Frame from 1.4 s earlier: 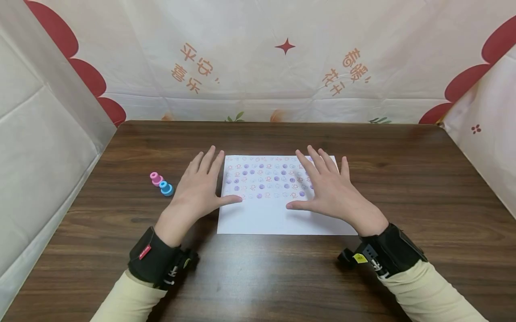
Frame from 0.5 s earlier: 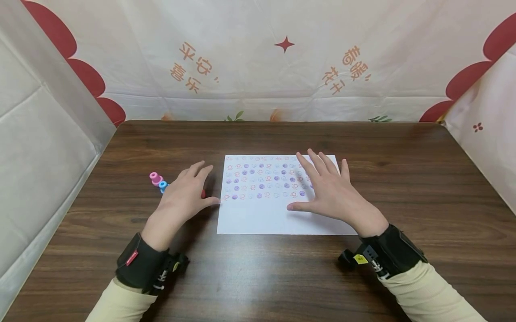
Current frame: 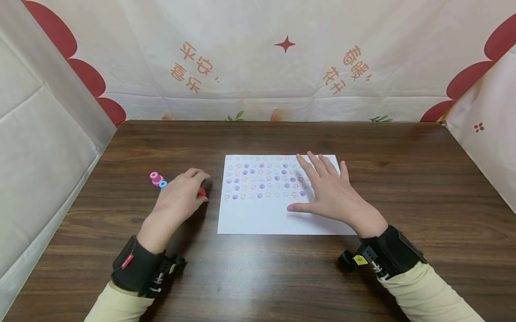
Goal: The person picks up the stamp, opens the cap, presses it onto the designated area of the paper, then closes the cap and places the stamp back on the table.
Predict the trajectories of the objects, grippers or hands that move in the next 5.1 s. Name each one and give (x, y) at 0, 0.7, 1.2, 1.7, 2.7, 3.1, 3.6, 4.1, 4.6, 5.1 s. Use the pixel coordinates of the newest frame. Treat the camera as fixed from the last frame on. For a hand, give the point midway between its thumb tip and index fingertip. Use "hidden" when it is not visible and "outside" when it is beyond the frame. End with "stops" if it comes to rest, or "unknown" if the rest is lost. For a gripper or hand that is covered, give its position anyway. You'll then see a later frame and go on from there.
red stamp: (201, 191) (198, 190) (198, 190) (198, 188) (216, 174) (226, 176) (237, 178) (249, 186) (259, 194) (264, 198)
red stamp cap: hidden (202, 194) (202, 194) (204, 192) (223, 176) (233, 176) (245, 179) (257, 186) (267, 194) (272, 198)
left hand: (215, 189) (211, 192) (209, 192) (209, 191) (224, 177) (233, 178) (243, 180) (255, 188) (265, 196) (271, 200)

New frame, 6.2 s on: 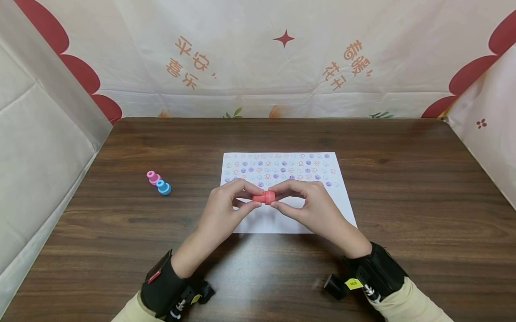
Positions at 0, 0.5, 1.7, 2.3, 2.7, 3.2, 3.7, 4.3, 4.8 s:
red stamp: (264, 198) (263, 197) (243, 179) (250, 174) (257, 170) (271, 167) (294, 166) (310, 171) (314, 184)
red stamp cap: (272, 197) (271, 197) (294, 178) (305, 177) (312, 178) (320, 178) (330, 178) (340, 178) (349, 174)
left hand: (270, 199) (270, 199) (250, 180) (256, 175) (262, 172) (277, 169) (302, 166) (320, 170) (324, 183)
right hand: (278, 200) (278, 200) (303, 182) (314, 180) (320, 182) (328, 182) (340, 182) (347, 182) (357, 178)

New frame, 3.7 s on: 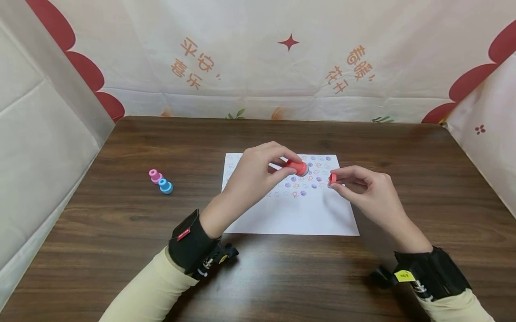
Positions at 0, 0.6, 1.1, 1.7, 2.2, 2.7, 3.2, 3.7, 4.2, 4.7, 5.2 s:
red stamp: (298, 167) (314, 173) (316, 185) (316, 192) stops
red stamp cap: (332, 180) (342, 180) (351, 176) (352, 176) (351, 178) (350, 177) (349, 177) (348, 177) stops
left hand: (306, 168) (323, 172) (327, 185) (326, 185) (325, 186) stops
right hand: (342, 184) (350, 185) (359, 180) (360, 180) (359, 181) (358, 182) (357, 182) (355, 181) stops

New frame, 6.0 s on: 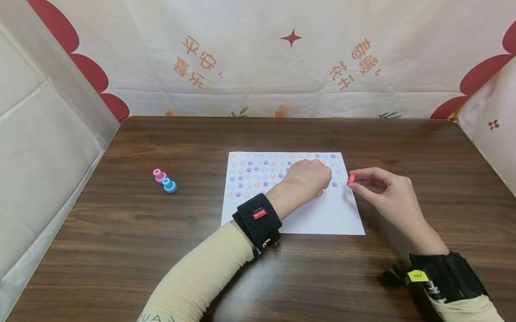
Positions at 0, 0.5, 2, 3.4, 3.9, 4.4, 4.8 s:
red stamp: (319, 194) (319, 194) (307, 164) (271, 176) (276, 176) (280, 180) (281, 182)
red stamp cap: (351, 179) (353, 180) (351, 178) (328, 184) (316, 182) (300, 182) (293, 184)
left hand: (331, 188) (328, 188) (316, 165) (277, 177) (282, 177) (286, 182) (287, 183)
right hand: (359, 183) (361, 184) (359, 183) (336, 188) (325, 185) (310, 186) (302, 188)

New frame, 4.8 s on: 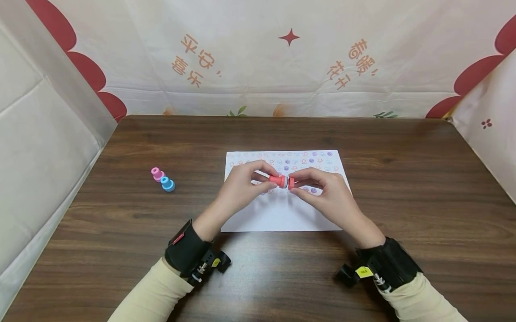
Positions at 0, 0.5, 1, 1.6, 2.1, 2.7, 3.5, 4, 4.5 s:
red stamp: (279, 181) (279, 181) (281, 182) (282, 182) (283, 183) (285, 184) (285, 184) (292, 181) (299, 177)
red stamp cap: (291, 182) (289, 183) (289, 182) (289, 183) (290, 184) (293, 185) (293, 185) (300, 182) (307, 178)
left hand: (286, 182) (286, 182) (287, 183) (288, 183) (288, 184) (292, 185) (288, 184) (279, 178) (267, 173)

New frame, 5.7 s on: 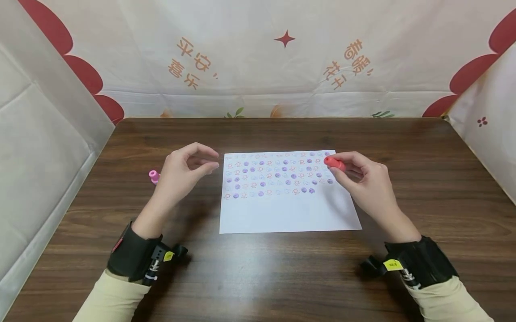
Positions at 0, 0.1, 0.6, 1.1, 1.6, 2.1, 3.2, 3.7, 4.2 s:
red stamp: (335, 163) (340, 163) (359, 163) (370, 165) (374, 169) (373, 173) (369, 181) stops
red stamp cap: (342, 166) (346, 166) (361, 167) (369, 169) (369, 172) (368, 176) (364, 185) stops
left hand: (225, 161) (221, 160) (201, 159) (186, 163) (177, 164) (167, 164) (163, 177) stops
right hand: (339, 165) (344, 165) (364, 165) (377, 168) (382, 171) (383, 174) (379, 184) stops

